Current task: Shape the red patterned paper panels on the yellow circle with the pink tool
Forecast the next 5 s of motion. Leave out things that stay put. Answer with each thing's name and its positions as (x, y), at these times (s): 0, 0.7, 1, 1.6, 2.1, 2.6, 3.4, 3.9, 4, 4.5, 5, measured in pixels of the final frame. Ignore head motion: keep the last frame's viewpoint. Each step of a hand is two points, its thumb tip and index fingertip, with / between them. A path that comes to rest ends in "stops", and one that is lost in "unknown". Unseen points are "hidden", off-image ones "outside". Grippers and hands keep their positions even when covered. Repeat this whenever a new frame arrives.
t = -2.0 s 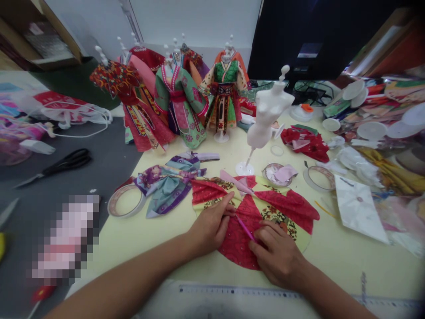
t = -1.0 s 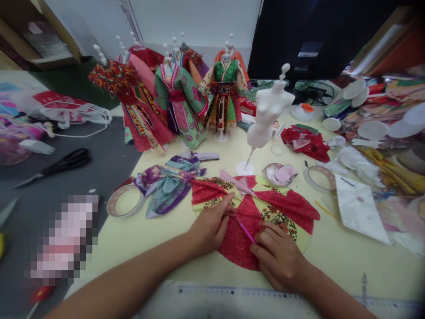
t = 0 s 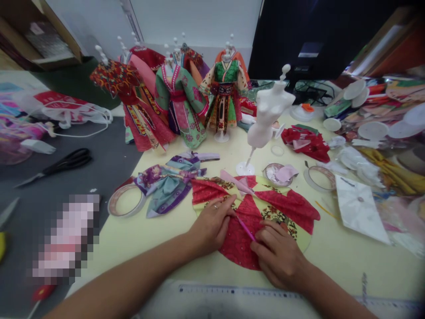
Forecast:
pink pen-shaped craft tool: (252, 237) (251, 236) (252, 238) (256, 239) (259, 238) (262, 235) (272, 225) (268, 223) (263, 226) (258, 231) (257, 231)
left hand: (227, 218)/(238, 196) (228, 224)/(243, 200) (233, 230)/(249, 209) (232, 230)/(251, 211) (227, 222)/(238, 198) (231, 230)/(248, 211) (235, 223)/(238, 220) (241, 234)/(245, 234) (241, 234)/(245, 235) (244, 239)/(249, 239) (244, 239)/(248, 241)
right hand: (262, 251)/(251, 251) (261, 252)/(252, 252) (262, 254)/(253, 253) (268, 255)/(258, 254) (269, 253)/(258, 252) (272, 249)/(261, 246) (274, 242)/(264, 233) (267, 241)/(258, 230) (261, 244)/(253, 232) (255, 240)/(249, 237) (255, 242)/(251, 243)

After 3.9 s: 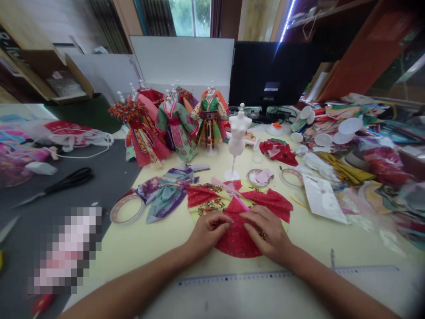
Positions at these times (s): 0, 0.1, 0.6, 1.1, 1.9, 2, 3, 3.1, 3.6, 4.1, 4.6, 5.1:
pink pen-shaped craft tool: (248, 211) (244, 213) (242, 219) (241, 220) (239, 219) (240, 221) (237, 220) (236, 218) (244, 214) (246, 223) (247, 238) (246, 239)
left hand: (229, 225)/(232, 225) (229, 224)/(232, 225) (231, 228)/(235, 229) (232, 229)/(235, 230) (229, 228)/(231, 233) (225, 224)/(228, 227) (223, 222)/(230, 213) (222, 221)/(230, 213) (224, 215)/(219, 201) stops
right hand: (248, 226)/(241, 217) (244, 228)/(236, 218) (240, 228)/(234, 224) (241, 230)/(237, 230) (241, 232)/(239, 236) (241, 234)/(240, 239) (237, 233)/(228, 222) (237, 234)/(227, 220) (242, 234)/(234, 216) (248, 234)/(239, 221) (253, 249)/(243, 243) (251, 248)/(241, 243)

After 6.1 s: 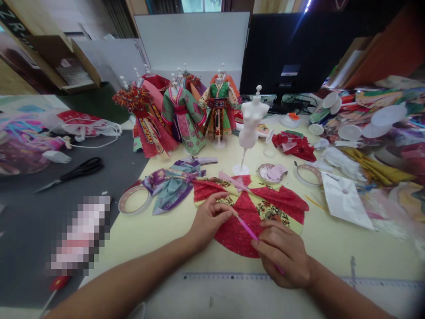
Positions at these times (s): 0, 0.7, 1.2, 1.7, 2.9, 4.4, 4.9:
pink pen-shaped craft tool: (258, 242) (272, 234) (270, 238) (265, 234) (263, 231) (271, 237) (271, 214)
left hand: (233, 210)/(227, 195) (242, 241)/(251, 234) (247, 247)/(254, 243) (246, 244)/(252, 242) (244, 238)/(251, 233) (240, 223)/(251, 201) (246, 221)/(249, 216)
right hand: (265, 250)/(254, 247) (277, 241)/(270, 241) (276, 246)/(267, 244) (270, 241)/(261, 239) (268, 238)/(261, 236) (275, 244)/(268, 242) (272, 227)/(265, 215)

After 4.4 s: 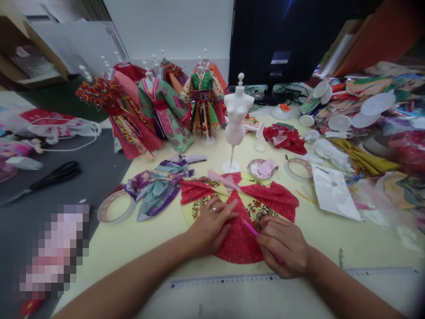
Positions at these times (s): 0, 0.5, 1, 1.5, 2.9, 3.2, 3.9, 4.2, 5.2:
pink pen-shaped craft tool: (260, 238) (259, 215) (249, 223) (247, 230) (278, 211) (279, 212) (238, 221) (237, 223) (238, 227)
left hand: (229, 225)/(239, 202) (234, 224)/(238, 218) (242, 240)/(245, 233) (246, 247)/(245, 241) (217, 213)/(219, 215) (220, 216)/(221, 218) (232, 231)/(233, 233) (230, 231)/(233, 233) (226, 230)/(231, 234)
right hand: (264, 245)/(256, 244) (261, 228)/(253, 217) (252, 235)/(243, 230) (248, 240)/(240, 238) (273, 216)/(270, 213) (273, 221)/(267, 214) (238, 233)/(231, 229) (236, 232)/(231, 229) (234, 229)/(232, 230)

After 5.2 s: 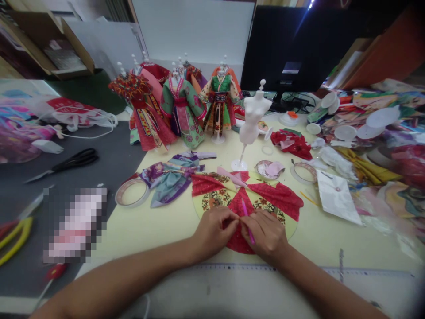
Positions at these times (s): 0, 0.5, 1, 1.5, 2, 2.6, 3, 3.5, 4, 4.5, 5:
pink pen-shaped craft tool: (247, 218) (248, 222) (264, 209) (252, 213) (247, 218) (245, 218) (245, 216) (252, 215) (261, 233) (260, 234) (263, 230)
left hand: (236, 220)/(240, 224) (238, 226)/(238, 229) (245, 233)/(247, 237) (241, 215)/(237, 208) (240, 215)/(235, 205) (239, 215)/(234, 203) (238, 213)/(234, 201) (237, 213)/(233, 201) (234, 209)/(229, 197) stops
right hand: (244, 220)/(242, 220) (243, 225)/(242, 224) (260, 210)/(257, 208) (249, 218)/(245, 215) (247, 223)/(238, 215) (246, 224)/(236, 217) (246, 224)/(238, 217) (253, 223)/(246, 213) (264, 239)/(256, 236) (263, 240)/(254, 236) (265, 237)/(259, 235)

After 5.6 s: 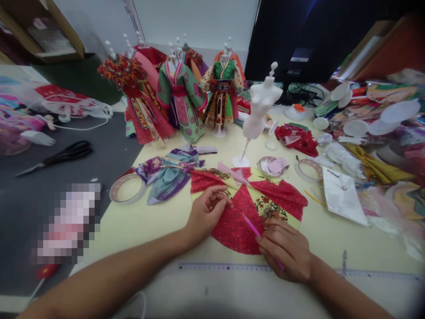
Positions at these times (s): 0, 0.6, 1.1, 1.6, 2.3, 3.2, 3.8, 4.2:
pink pen-shaped craft tool: (262, 239) (282, 237) (284, 239) (286, 252) (283, 250) (282, 246) (288, 249) (296, 238)
left hand: (226, 200)/(226, 190) (237, 230)/(247, 218) (239, 233)/(249, 226) (246, 254)/(254, 243) (246, 252)/(253, 245) (248, 256)/(259, 239) (253, 256)/(264, 233) (251, 257)/(264, 237)
right hand: (264, 245)/(259, 243) (284, 242)/(279, 240) (286, 242)/(281, 241) (287, 255)/(282, 258) (284, 253)/(278, 255) (282, 247)/(277, 249) (286, 250)/(282, 253) (295, 239)/(291, 239)

